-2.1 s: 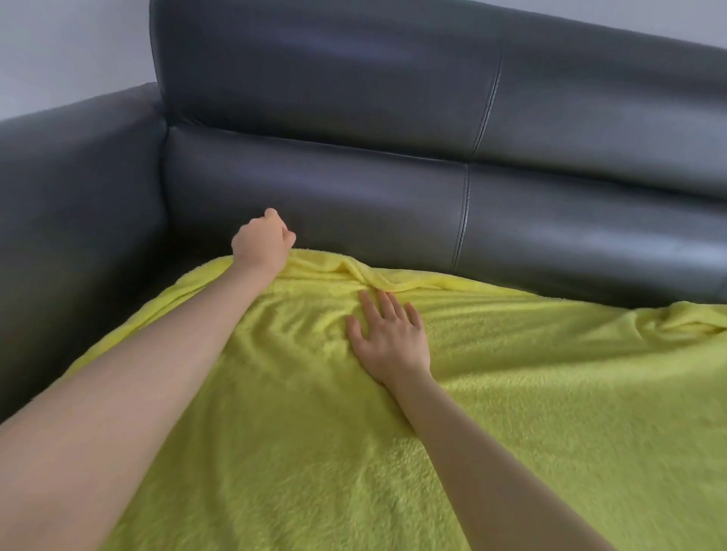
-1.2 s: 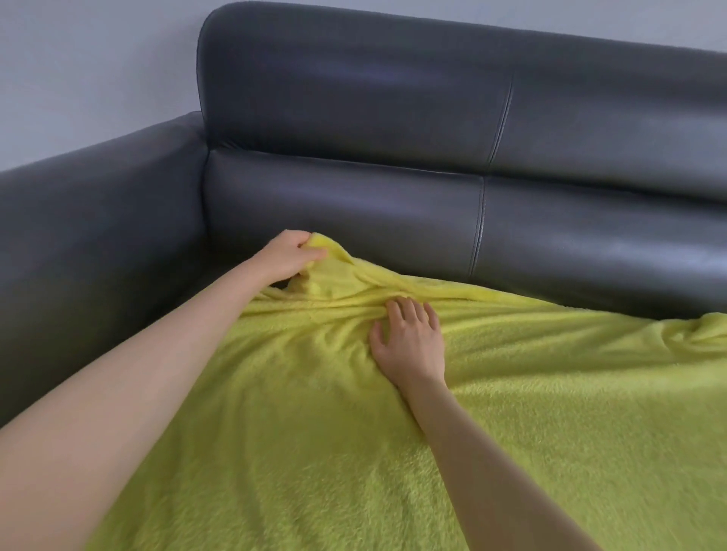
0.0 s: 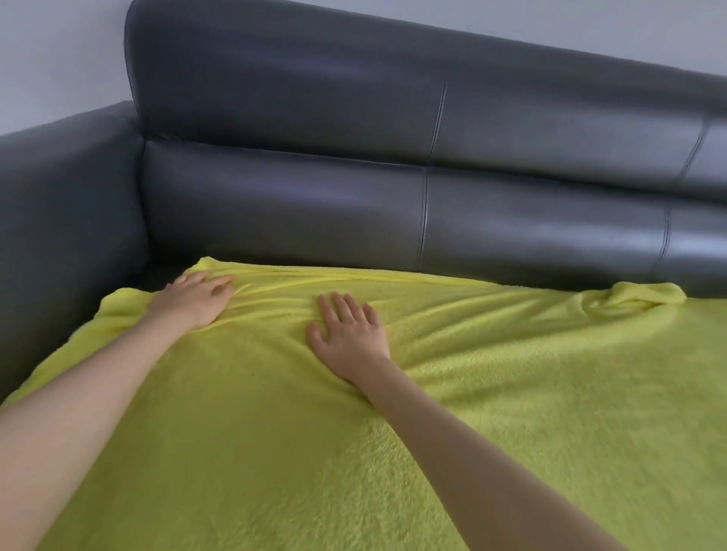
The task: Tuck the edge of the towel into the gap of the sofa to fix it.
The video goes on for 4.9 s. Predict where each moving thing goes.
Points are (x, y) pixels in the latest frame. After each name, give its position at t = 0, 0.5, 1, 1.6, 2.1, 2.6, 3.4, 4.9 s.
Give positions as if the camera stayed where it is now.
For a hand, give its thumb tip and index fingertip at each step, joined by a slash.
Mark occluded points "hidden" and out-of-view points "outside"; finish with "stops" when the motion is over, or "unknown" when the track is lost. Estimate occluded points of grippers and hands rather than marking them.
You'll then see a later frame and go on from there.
yellow towel: (369, 420) (330, 430) (338, 411) (322, 401) (324, 405) (321, 402) (321, 407) (310, 405)
left hand: (231, 284)/(234, 273) (171, 279)/(154, 276) (184, 272)/(170, 258) (202, 255)/(209, 261) (220, 256)/(211, 263) (214, 247)/(217, 250) (278, 260)/(270, 268) (202, 254)/(210, 249)
right hand: (312, 322)/(322, 291) (243, 340)/(252, 303) (276, 313)/(284, 288) (277, 317)/(286, 288) (278, 314)/(288, 287) (278, 317)/(288, 289) (278, 316)/(287, 288) (306, 314)/(325, 289)

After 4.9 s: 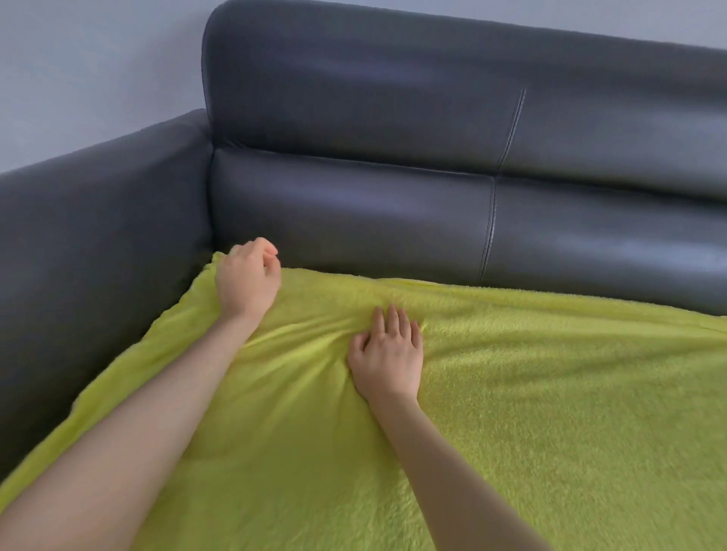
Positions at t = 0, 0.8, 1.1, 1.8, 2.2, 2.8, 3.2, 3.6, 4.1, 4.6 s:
yellow towel: (363, 426) (375, 417) (386, 392) (358, 386) (347, 378) (338, 384) (334, 389) (341, 399) (345, 392) (356, 386)
left hand: (263, 261)/(270, 257) (251, 257)/(227, 258) (258, 266)/(237, 271) (253, 262)/(234, 272) (273, 257)/(273, 266) (292, 267)/(286, 277) (291, 262)/(277, 266) (288, 269)/(284, 277) (283, 265)/(280, 272) (303, 260)/(307, 266)
right hand: (364, 330)/(382, 304) (362, 323)/(374, 307) (397, 276)/(391, 271) (320, 280)/(329, 278) (317, 276)/(325, 289) (315, 275)/(327, 281) (315, 273)/(326, 287) (319, 277)/(330, 277) stops

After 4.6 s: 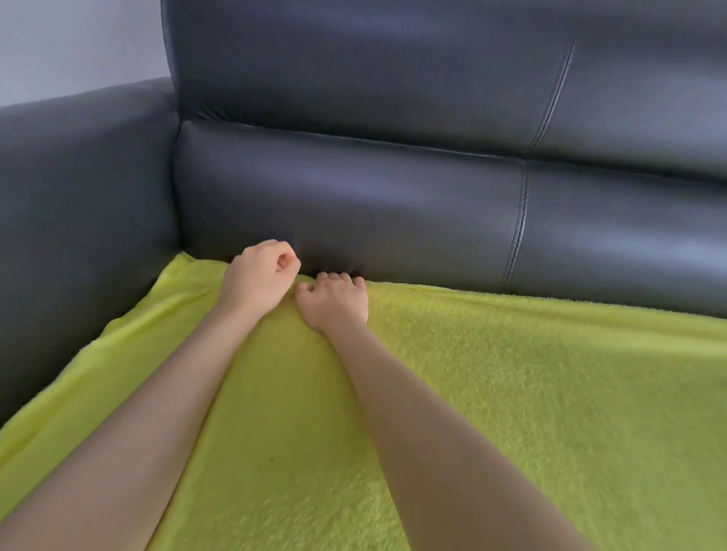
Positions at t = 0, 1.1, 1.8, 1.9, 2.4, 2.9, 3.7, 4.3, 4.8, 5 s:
yellow towel: (352, 415) (419, 406) (428, 408) (426, 407) (418, 417) (401, 424) (394, 407) (400, 417) (452, 418) (458, 425)
left hand: (288, 259)/(293, 267) (370, 283)/(374, 272) (372, 300)/(393, 278) (371, 299)/(390, 279) (397, 284)/(383, 287) (396, 294)/(383, 288) (345, 269)/(360, 271) (365, 291)/(364, 278) (470, 306)/(466, 282) (478, 320)/(474, 295)
right hand: (309, 281)/(324, 282) (440, 301)/(436, 291) (436, 304)/(432, 296) (433, 302)/(430, 298) (424, 297)/(426, 296) (418, 293)/(423, 296) (419, 303)/(432, 285) (391, 299)/(394, 287) (503, 301)/(500, 307) (502, 307)/(500, 308)

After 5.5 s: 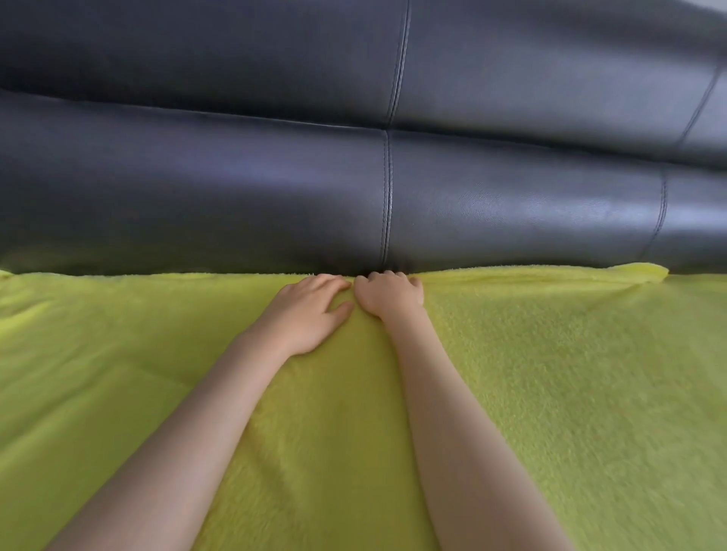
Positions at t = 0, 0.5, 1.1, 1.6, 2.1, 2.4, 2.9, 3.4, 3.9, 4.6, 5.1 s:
yellow towel: (358, 409) (354, 403) (359, 409) (350, 411) (377, 411) (407, 410) (456, 395) (454, 391) (436, 395) (405, 398) (463, 427)
left hand: (353, 299)/(352, 276) (331, 280)/(334, 265) (319, 287)/(318, 269) (319, 294)/(289, 272) (324, 297)/(292, 274) (326, 299)/(293, 274) (393, 270)/(398, 244) (430, 293)/(428, 274) (431, 282)/(417, 276) (372, 291)/(352, 283) (386, 299)/(367, 290)
right hand: (364, 275)/(373, 278) (361, 272)/(363, 280) (347, 285)/(351, 278) (372, 286)/(364, 276) (367, 290)/(361, 272) (455, 296)/(447, 275) (454, 299)/(451, 274) (449, 296)/(444, 275) (445, 281)/(441, 287) (440, 279)/(439, 281) (500, 314)/(498, 291)

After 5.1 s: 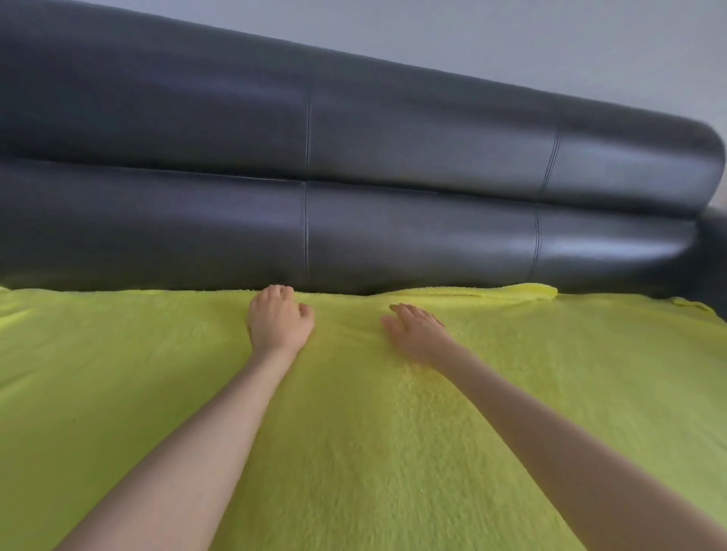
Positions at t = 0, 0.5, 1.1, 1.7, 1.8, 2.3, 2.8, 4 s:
yellow towel: (363, 415) (380, 452) (399, 479) (468, 485) (468, 485) (468, 485) (479, 402) (448, 385)
left hand: (300, 308)/(289, 302) (327, 357)/(300, 327) (297, 397)/(246, 360) (308, 401)/(238, 372) (347, 379)/(280, 346) (523, 330)/(479, 291) (449, 327)/(445, 305) (420, 293)/(411, 292)
right hand: (385, 318)/(393, 302) (423, 373)/(433, 340) (463, 374)/(465, 344) (508, 367)/(502, 337) (534, 365)/(529, 334) (584, 344)/(567, 313) (486, 322)/(476, 317) (441, 296)/(438, 305)

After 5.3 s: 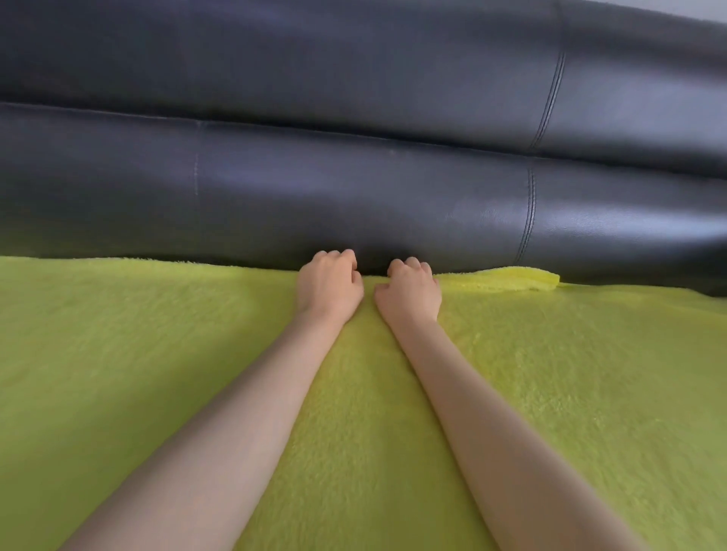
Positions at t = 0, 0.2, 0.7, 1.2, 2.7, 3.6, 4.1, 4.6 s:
yellow towel: (369, 407) (366, 406) (381, 410) (416, 402) (464, 394) (462, 401) (463, 399) (457, 412)
left hand: (347, 266)/(349, 263) (351, 272)/(361, 263) (354, 279)/(370, 272) (384, 266)/(410, 254) (466, 269)/(474, 258) (491, 299)/(487, 286) (469, 290)/(443, 275) (465, 290)/(443, 279)
right hand: (391, 281)/(393, 274) (383, 276)/(380, 272) (387, 286)/(382, 275) (464, 286)/(454, 271) (512, 275)/(505, 280) (489, 280)/(488, 284) (495, 279)/(488, 284) (469, 289)/(462, 285)

